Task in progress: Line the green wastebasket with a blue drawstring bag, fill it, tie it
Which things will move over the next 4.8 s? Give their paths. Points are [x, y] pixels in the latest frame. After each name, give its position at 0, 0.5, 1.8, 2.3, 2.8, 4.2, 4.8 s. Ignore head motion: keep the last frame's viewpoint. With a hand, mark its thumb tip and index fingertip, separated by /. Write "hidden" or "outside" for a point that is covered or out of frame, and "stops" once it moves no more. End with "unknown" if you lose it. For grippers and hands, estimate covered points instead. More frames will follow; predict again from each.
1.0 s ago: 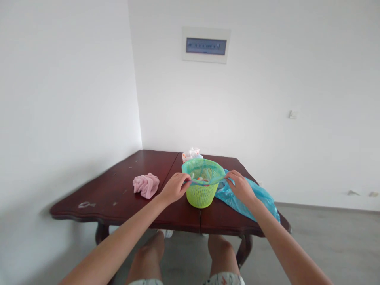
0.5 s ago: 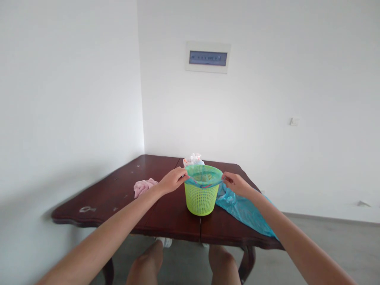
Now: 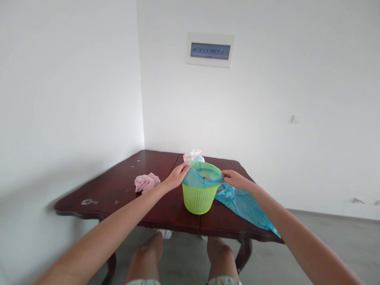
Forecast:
blue drawstring bag with trash: [202, 177] [202, 175] [199, 175] [200, 170] [203, 171] [205, 184] [206, 183]
left hand: [191, 165]/[187, 173] [185, 159]/[180, 164] [182, 170]/[174, 168] [174, 143]/[174, 147] [196, 141]/[196, 135] [229, 163]/[222, 165] [218, 149]/[217, 164]
right hand: [225, 180]/[226, 181] [226, 167]/[225, 167] [205, 162]/[210, 168] [229, 154]/[233, 166] [227, 140]/[225, 140] [219, 148]/[209, 159] [218, 153]/[224, 165]

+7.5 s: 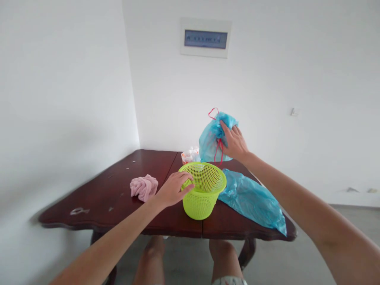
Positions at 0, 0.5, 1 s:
green mesh wastebasket: [201, 191] [191, 188] [203, 189]
blue drawstring bag with trash: [215, 140] [214, 162] [214, 164]
left hand: [194, 184]/[194, 181] [164, 190]/[166, 180] [185, 191]/[181, 183]
right hand: [219, 141]/[221, 122] [216, 164]/[210, 156] [217, 172]/[215, 165]

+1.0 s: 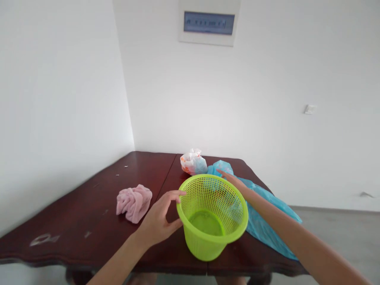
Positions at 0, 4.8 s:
green mesh wastebasket: [210, 217] [206, 210]
blue drawstring bag with trash: [220, 172] [229, 177]
left hand: [185, 216]/[179, 205] [201, 204]/[189, 193]

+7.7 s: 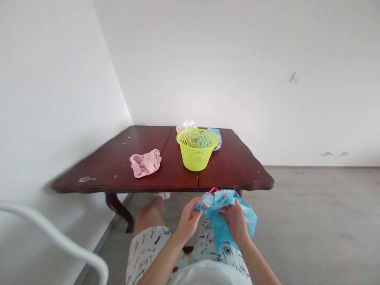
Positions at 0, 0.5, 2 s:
blue drawstring bag: [227, 214] [216, 203] [214, 232]
left hand: [205, 208]/[208, 208] [199, 203]/[202, 206] [189, 250]/[190, 209]
right hand: [235, 201]/[221, 202] [204, 220]/[204, 225] [230, 201]/[223, 199]

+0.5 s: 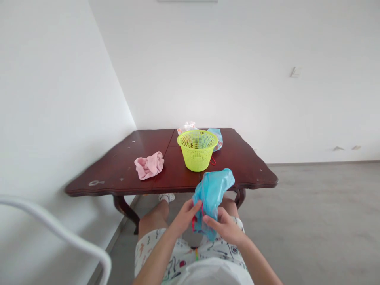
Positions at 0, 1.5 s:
blue drawstring bag: [212, 198] [211, 225]
left hand: [200, 201]/[204, 204] [192, 245]/[192, 207]
right hand: [204, 216]/[206, 222] [230, 198]/[224, 197]

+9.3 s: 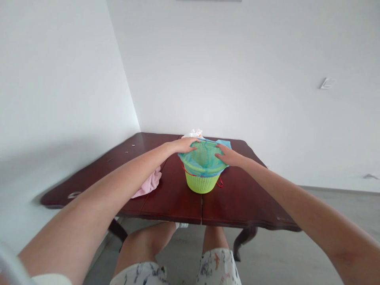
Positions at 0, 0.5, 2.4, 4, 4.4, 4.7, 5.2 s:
blue drawstring bag: [204, 158] [201, 158] [200, 169] [203, 166] stops
white and orange plastic bag: [194, 134] [194, 134] [194, 134] hidden hidden [172, 119] [199, 143]
left hand: [197, 149]/[200, 144] [192, 137]/[192, 141] unknown
right hand: [216, 154]/[214, 148] [225, 148]/[224, 147] [221, 179]/[220, 181] stops

